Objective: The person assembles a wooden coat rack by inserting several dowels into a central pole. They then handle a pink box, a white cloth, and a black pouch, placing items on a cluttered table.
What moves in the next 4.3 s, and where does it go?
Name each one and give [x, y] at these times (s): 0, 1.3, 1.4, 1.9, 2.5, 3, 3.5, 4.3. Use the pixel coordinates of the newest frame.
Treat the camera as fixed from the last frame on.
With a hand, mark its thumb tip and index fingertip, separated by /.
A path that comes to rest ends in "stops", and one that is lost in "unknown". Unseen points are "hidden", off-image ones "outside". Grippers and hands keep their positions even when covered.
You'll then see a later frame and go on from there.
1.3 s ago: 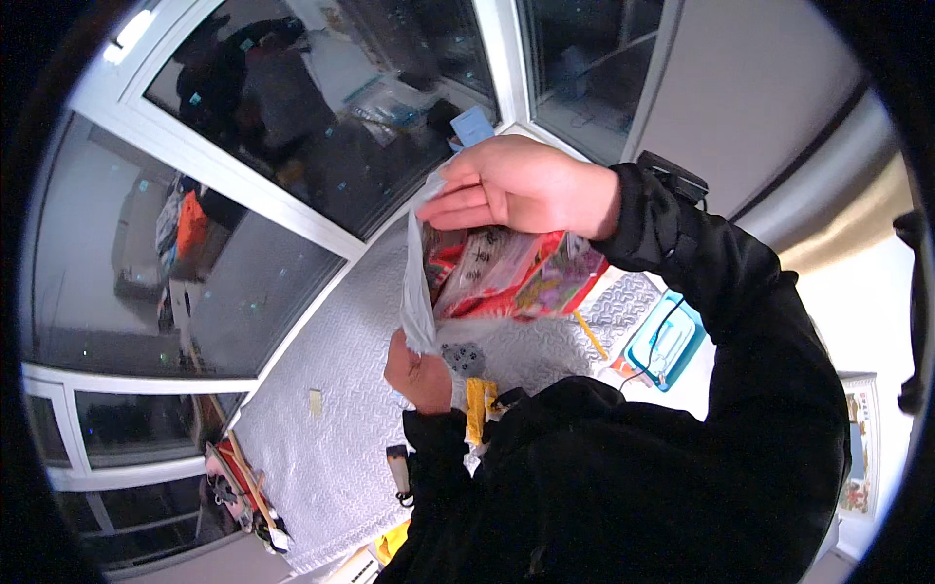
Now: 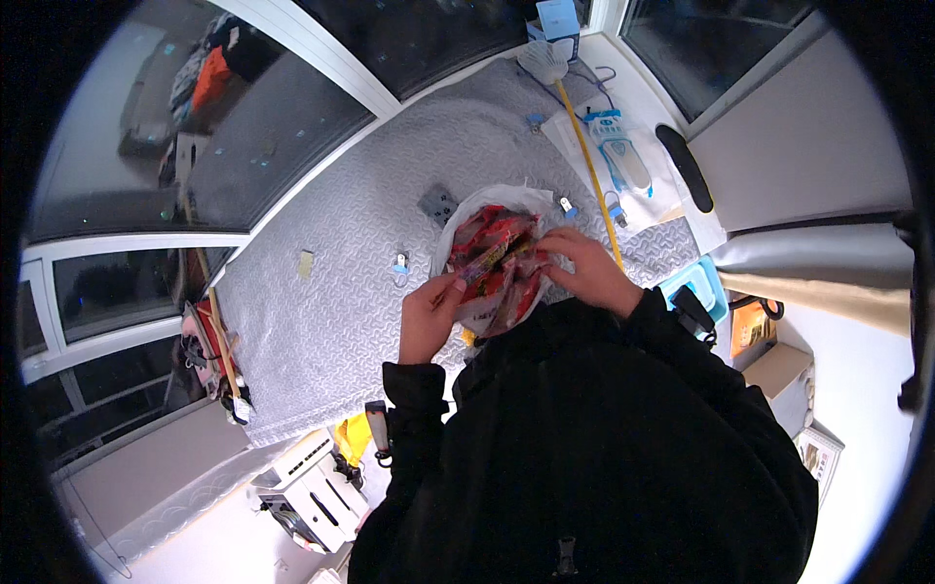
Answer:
white plastic bag of red packets: [494, 258] [482, 267] [484, 269] [497, 276] [511, 283] [514, 323] [504, 331] [517, 315]
blue and white insole packet: [618, 152] [618, 152] [618, 152] [616, 141] [639, 142] [589, 211] [498, 312] hidden
left hand: [460, 282]/[459, 277] [467, 305]/[463, 284] [468, 314]/[465, 294] [491, 336]/[481, 301] [476, 274]/[461, 247] [466, 259]/[466, 245] [468, 267]/[465, 255] [494, 352]/[483, 310]
right hand: [549, 271]/[538, 247] [530, 270]/[519, 252] [527, 273]/[518, 257] [619, 175]/[637, 147] [634, 164]/[627, 158] [572, 255]/[563, 219] [519, 301]/[493, 286] [569, 246]/[559, 243]

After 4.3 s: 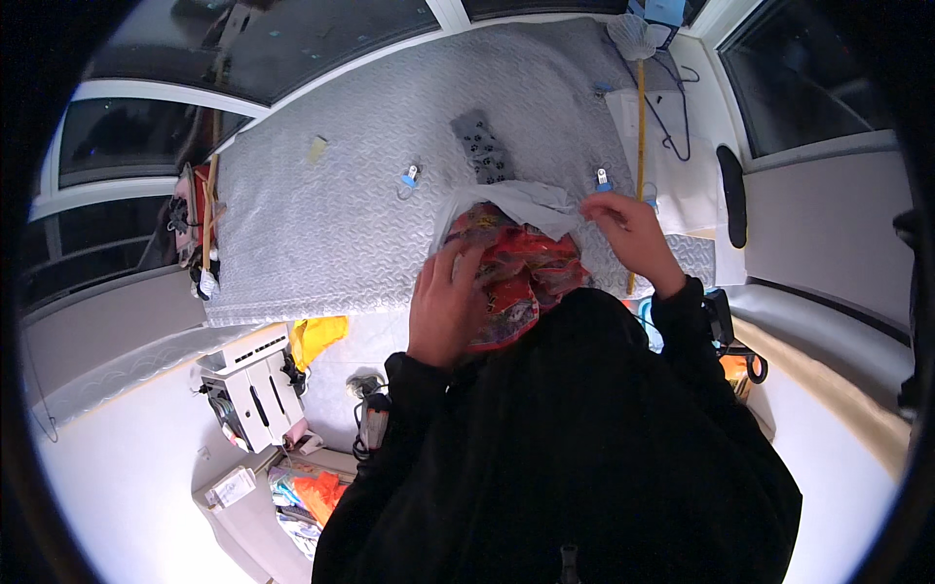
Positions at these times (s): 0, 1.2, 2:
white plastic bag of red packets: [514, 263] [506, 322] [500, 329]
red insole packet: hidden [398, 108] [449, 122]
left hand: [475, 294]/[481, 244] [212, 4]/outside [411, 133]/[371, 87]
right hand: [596, 213]/[585, 206] [481, 252]/[459, 187] [517, 253]/[491, 184]

